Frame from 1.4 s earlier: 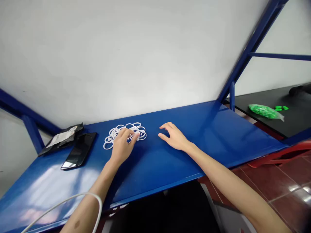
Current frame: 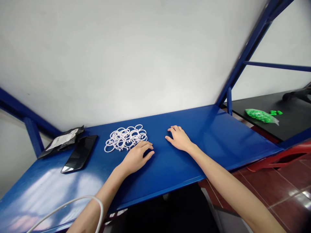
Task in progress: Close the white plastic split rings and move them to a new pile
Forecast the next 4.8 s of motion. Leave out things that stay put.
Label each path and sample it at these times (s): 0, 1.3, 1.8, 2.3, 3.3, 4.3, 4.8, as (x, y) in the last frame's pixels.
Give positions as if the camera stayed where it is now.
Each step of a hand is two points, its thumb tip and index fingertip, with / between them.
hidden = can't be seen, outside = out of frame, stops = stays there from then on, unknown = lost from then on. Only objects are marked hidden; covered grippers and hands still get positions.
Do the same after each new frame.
white plastic split ring: hidden hidden hidden (151, 142) (154, 149) (153, 147) (152, 145)
left hand: (153, 151)/(154, 150) (152, 150)/(153, 149) (140, 141)/(141, 140) (151, 147)/(152, 148) (153, 146)/(152, 147) (151, 145)/(151, 145) (150, 146)/(151, 146)
right hand: (167, 136)/(168, 130) (166, 136)/(168, 130) (166, 136)/(168, 130) (154, 149)/(151, 145) (153, 150)/(153, 149) (154, 144)/(154, 145) (154, 145)/(152, 145)

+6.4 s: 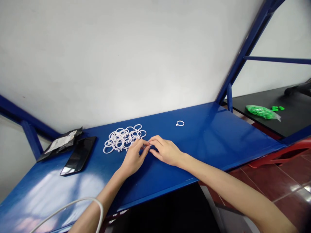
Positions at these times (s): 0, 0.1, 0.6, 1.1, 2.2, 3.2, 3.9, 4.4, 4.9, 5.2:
white plastic split ring: (148, 144) (151, 147) (151, 147) (151, 152) (176, 123) stops
white plastic split ring: hidden hidden hidden (142, 134) (143, 135) (151, 148) (168, 126) (171, 126) (174, 125) (174, 125)
white plastic split ring: hidden hidden hidden hidden hidden (143, 134) (143, 134) (153, 142) (152, 148) (152, 146)
left hand: (149, 146)/(150, 147) (151, 147)/(152, 147) (149, 144)/(149, 144) (149, 149)/(150, 153) (142, 140)/(144, 141) (149, 148)/(150, 148) (143, 142)/(146, 135) (153, 149)/(154, 148) (150, 145)/(151, 143) (150, 145)/(150, 144)
right hand: (151, 149)/(149, 145) (151, 147)/(151, 146) (152, 146)/(152, 147) (153, 152)/(152, 154) (161, 136)/(159, 130) (153, 148)/(151, 148) (167, 129)/(166, 130) (163, 135)/(161, 132) (155, 146)/(155, 147) (155, 145)/(156, 145)

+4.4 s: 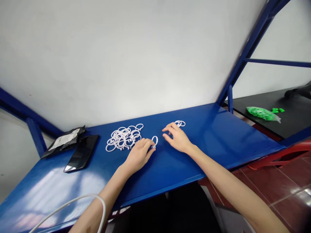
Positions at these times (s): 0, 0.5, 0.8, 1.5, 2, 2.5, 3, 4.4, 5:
white plastic split ring: (155, 141) (154, 147) (153, 145) (154, 146) (154, 147) (154, 150) (174, 123) (173, 128) (173, 128)
left hand: (154, 148)/(155, 147) (152, 144)/(152, 142) (151, 144)/(151, 143) (153, 147)/(155, 145) (152, 147)/(154, 147) (151, 148)/(153, 150) (138, 142)/(137, 142) (151, 146)/(152, 145) (151, 149)/(152, 152)
right hand: (164, 135)/(162, 132) (156, 145)/(157, 146) (156, 144)/(157, 145) (154, 148)/(154, 147) (155, 148)/(154, 149) (153, 150)/(154, 152) (174, 125)/(174, 125) (153, 145)/(153, 146) (155, 149)/(154, 153)

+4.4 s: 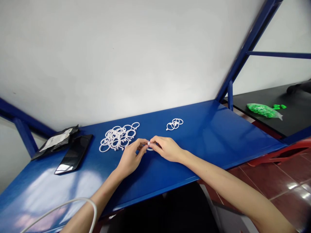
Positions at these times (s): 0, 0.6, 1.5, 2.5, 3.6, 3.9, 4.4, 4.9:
white plastic split ring: (150, 146) (149, 150) hidden (175, 132) stops
white plastic split ring: hidden hidden hidden (150, 146) (151, 148) (151, 150) (162, 127) hidden
white plastic split ring: hidden hidden hidden (134, 135) (134, 135) (134, 135) (134, 135) (153, 142)
left hand: (148, 145)/(148, 144) (146, 149)/(149, 152) (139, 139)/(140, 136) (149, 146)/(148, 146) (147, 147)/(150, 147) (148, 150)/(150, 153) (137, 139)/(138, 133) (143, 145)/(151, 145)
right hand: (150, 145)/(149, 145) (152, 148)/(150, 153) (166, 128)/(165, 125) (152, 144)/(151, 144) (152, 147)/(150, 147) (152, 149)/(151, 150) (161, 131)/(162, 131) (156, 136)/(155, 131)

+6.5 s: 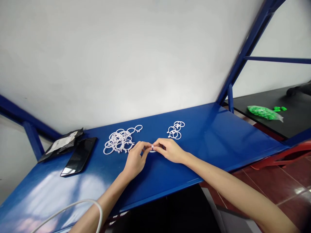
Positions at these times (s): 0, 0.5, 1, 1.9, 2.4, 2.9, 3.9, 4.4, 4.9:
white plastic split ring: (153, 149) (153, 153) (165, 129) (171, 132) stops
white plastic split ring: (138, 127) (138, 127) (138, 127) (155, 144) (153, 148) (153, 146) (158, 138) (167, 127) (167, 127)
left hand: (150, 147)/(152, 147) (150, 150)/(151, 154) (147, 143)/(148, 139) (153, 145)/(153, 146) (154, 144)/(153, 142) (154, 144)/(152, 143) (145, 142)/(145, 139) (135, 142)/(136, 140) (147, 144)/(150, 143)
right hand: (153, 148)/(152, 148) (155, 151)/(154, 154) (163, 132)/(163, 133) (157, 146)/(152, 141) (152, 146)/(155, 146) (154, 144)/(153, 145) (158, 141)/(159, 140) (166, 132)/(165, 130) (156, 146)/(152, 140)

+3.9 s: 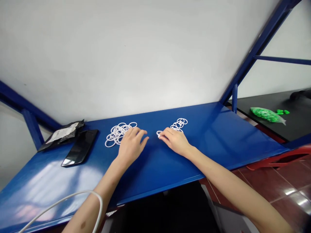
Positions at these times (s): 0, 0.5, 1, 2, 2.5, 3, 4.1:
white plastic split ring: (160, 134) (169, 123) stops
white plastic split ring: hidden hidden (151, 138) (155, 144) (166, 126) hidden (174, 124)
white plastic split ring: hidden hidden hidden (134, 138) (135, 139) (147, 141) (156, 142)
left hand: (147, 137)/(146, 134) (137, 137)/(137, 135) (149, 139)/(152, 138) (151, 143)/(155, 147) (132, 138)/(142, 136) (145, 143)/(150, 142) (155, 142)/(155, 142)
right hand: (160, 136)/(161, 136) (169, 128)/(168, 127) (158, 141)/(155, 136) (156, 146)/(156, 146) (165, 130)/(165, 130) (162, 137)/(160, 133) (157, 143)/(155, 144)

